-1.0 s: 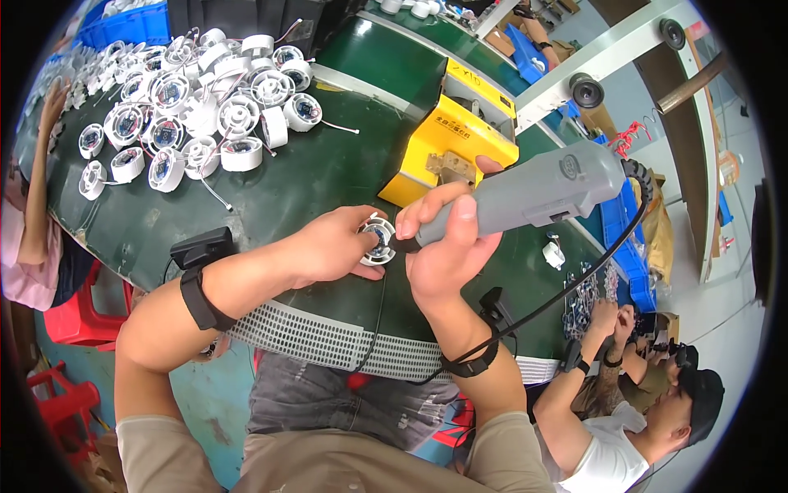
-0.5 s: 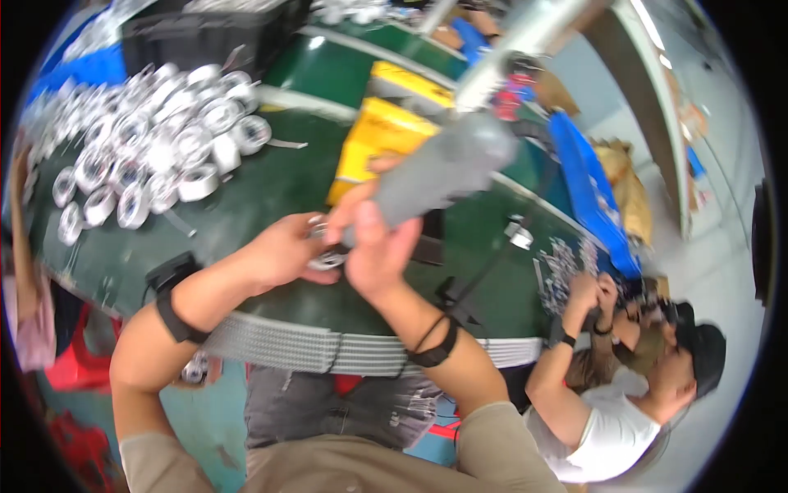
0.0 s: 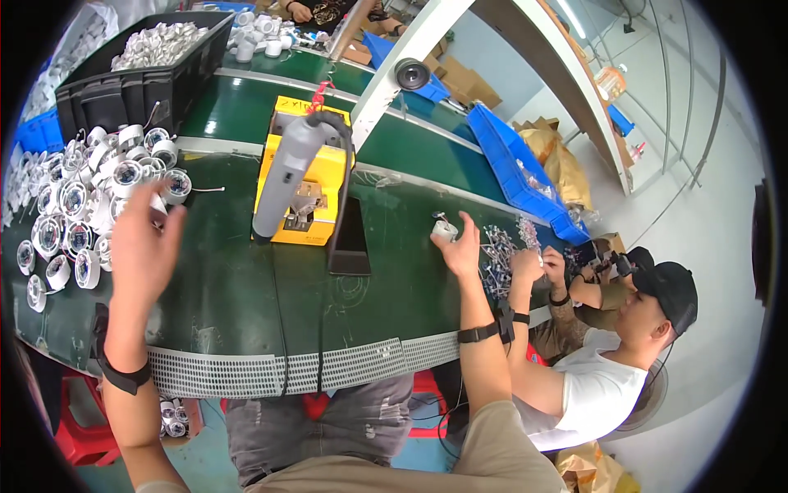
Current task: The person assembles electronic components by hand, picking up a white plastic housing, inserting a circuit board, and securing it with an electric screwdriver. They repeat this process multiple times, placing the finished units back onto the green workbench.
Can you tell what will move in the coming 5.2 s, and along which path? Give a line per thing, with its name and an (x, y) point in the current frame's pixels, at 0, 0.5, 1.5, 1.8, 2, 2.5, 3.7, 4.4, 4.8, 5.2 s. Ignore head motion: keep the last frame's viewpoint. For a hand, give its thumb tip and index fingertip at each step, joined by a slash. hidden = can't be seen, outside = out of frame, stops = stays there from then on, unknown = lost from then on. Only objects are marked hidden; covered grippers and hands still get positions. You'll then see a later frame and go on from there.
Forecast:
grey electric screwdriver: (286, 175) (286, 175) (286, 175) (286, 175) (286, 175) (286, 175) (286, 175) (372, 147) (370, 143) (369, 176)
round white plastic housing with wires: (445, 230) (385, 267) (246, 268) (251, 269) (261, 278) stops
left hand: (171, 214)/(159, 183) (311, 333)/(310, 275) (236, 239)/(268, 225) (239, 240)/(276, 225) (259, 255)/(291, 241) (240, 253)/(275, 254) (264, 282)/(265, 260) (264, 279)/(271, 266) stops
right hand: (436, 233)/(459, 213) (382, 274)/(394, 266) (304, 291)/(285, 273) (301, 286)/(294, 272) (295, 295)/(286, 280) (272, 298)/(271, 279) (276, 224)/(308, 177) (357, 142)/(369, 121) (346, 144)/(358, 124) (343, 180)/(350, 151)

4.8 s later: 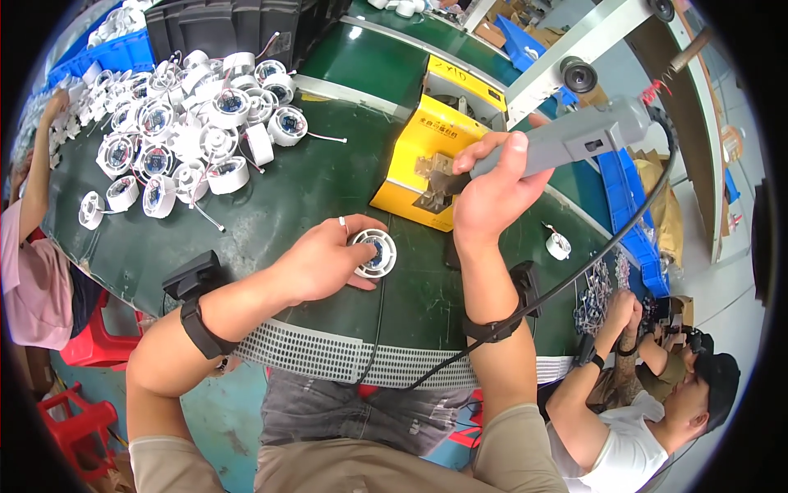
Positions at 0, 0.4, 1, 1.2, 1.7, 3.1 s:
grey electric screwdriver: (554, 144) (550, 183) (508, 199) (499, 194) (499, 207) (465, 159)
round white plastic housing with wires: (373, 253) (371, 248) (372, 250) (371, 249) (337, 199) hidden
round white plastic housing with wires: (558, 246) (558, 246) (558, 246) (558, 246) (558, 246) (398, 260)
left hand: (375, 249)/(384, 235) (373, 245)/(382, 232) (375, 242)/(384, 234) (375, 239)/(383, 233) (330, 210)/(339, 169) (390, 297)/(415, 226)
right hand: (519, 134)/(529, 115) (513, 176)/(518, 142) (460, 206)/(471, 157) (451, 207)/(460, 158) (470, 238)/(475, 173) (407, 280)/(430, 213)

